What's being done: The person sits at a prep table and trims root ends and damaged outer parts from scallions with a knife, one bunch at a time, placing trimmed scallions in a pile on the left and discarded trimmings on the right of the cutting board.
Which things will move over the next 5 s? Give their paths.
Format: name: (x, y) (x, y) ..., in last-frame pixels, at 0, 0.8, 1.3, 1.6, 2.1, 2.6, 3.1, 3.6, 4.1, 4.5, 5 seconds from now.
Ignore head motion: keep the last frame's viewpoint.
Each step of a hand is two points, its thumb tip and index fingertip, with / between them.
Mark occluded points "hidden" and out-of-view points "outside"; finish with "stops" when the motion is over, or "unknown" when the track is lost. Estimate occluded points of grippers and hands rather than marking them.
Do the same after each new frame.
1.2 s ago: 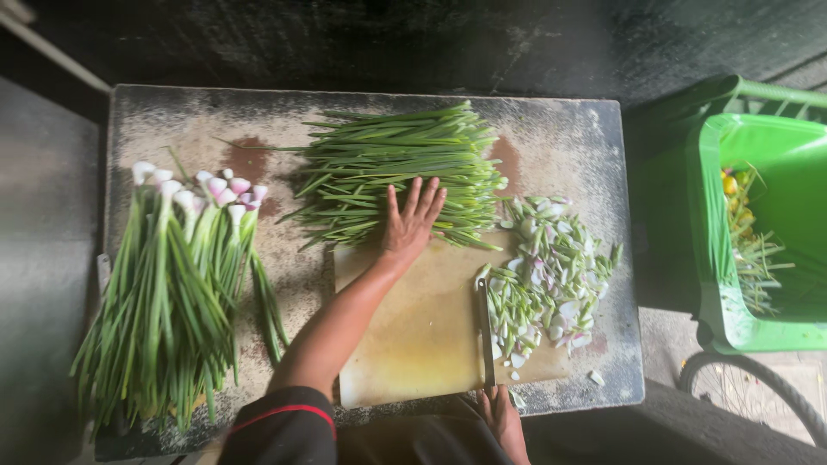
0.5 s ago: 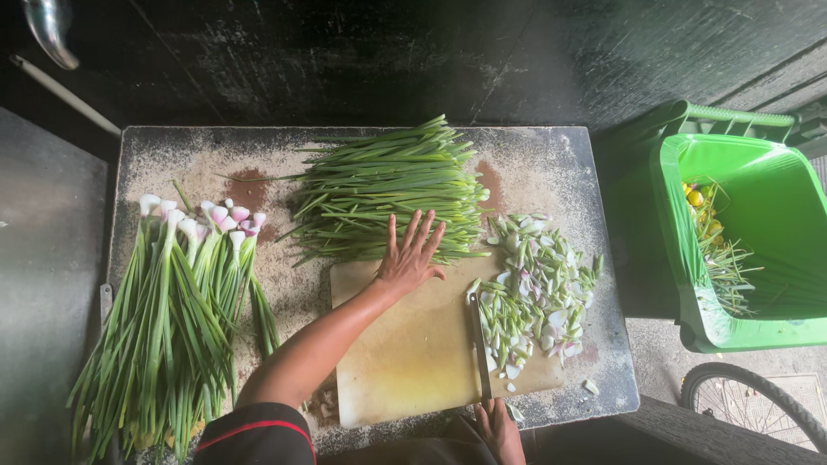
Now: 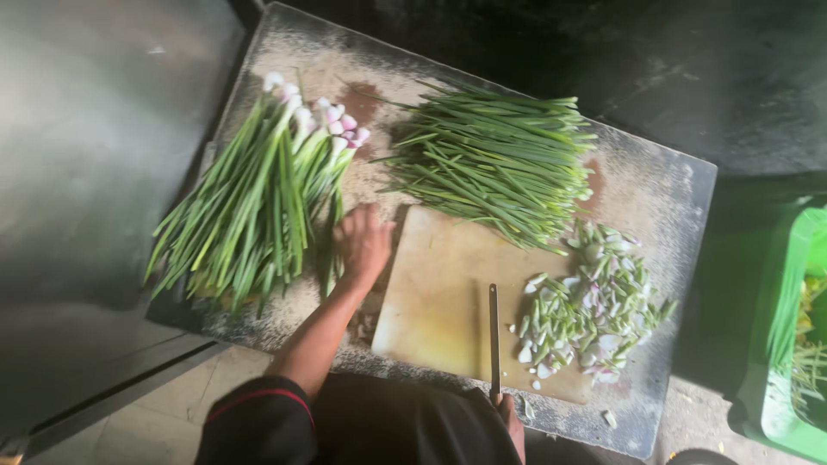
kitchen knife: (495, 346) (520, 365) (512, 377) (523, 391) (504, 378) (511, 387) (503, 388) (503, 356) (501, 347) (499, 351) (492, 368)
scallion with slim white end: (335, 239) (433, 305) (444, 315) (443, 314) (429, 303) (421, 298) (414, 299) (478, 232) (466, 232) stops
scallion with white bulb: hidden hidden hidden hidden hidden hidden hidden hidden hidden (315, 204) (431, 301)
left hand: (391, 223)/(373, 200) (465, 345)/(474, 339) (479, 354)/(489, 349) (477, 353)/(487, 348) (466, 347)/(477, 342) (463, 335)/(470, 330) (456, 332)/(462, 317) (516, 259)/(528, 245) (477, 242)/(481, 237) (340, 178)/(333, 159) (464, 350)/(470, 346)
right hand: (483, 402)/(495, 400) (525, 428)/(534, 427) (537, 434)/(544, 428) (546, 452)/(555, 449) (523, 444)/(533, 442) (510, 455)/(526, 449) (506, 447)/(517, 446) (500, 417)/(512, 417) (493, 406)/(503, 405) (490, 408)/(499, 405) (501, 435)/(509, 435)

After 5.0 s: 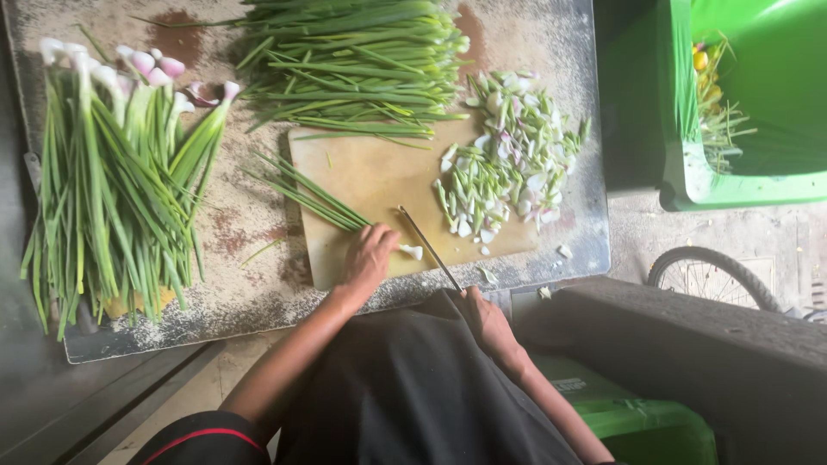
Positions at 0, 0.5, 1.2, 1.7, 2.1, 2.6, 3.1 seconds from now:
kitchen knife: (432, 252) (441, 271) (439, 278) (444, 271) (452, 289) (409, 253) (450, 239)
scallion with white bulb: (341, 213) (338, 213) (334, 212) (333, 212) (332, 212) (323, 219) (313, 214)
left hand: (394, 246)/(398, 239) (390, 246)/(397, 239) (384, 249)/(393, 240) (380, 247)/(385, 241) (370, 243)/(377, 235) (386, 242)/(386, 235) (364, 229)/(366, 215)
right hand: (461, 305)/(468, 302) (472, 311)/(482, 305) (463, 313)/(471, 304) (465, 316)/(474, 310) (479, 328)/(483, 313) (439, 302)/(449, 297) (460, 290)/(472, 287)

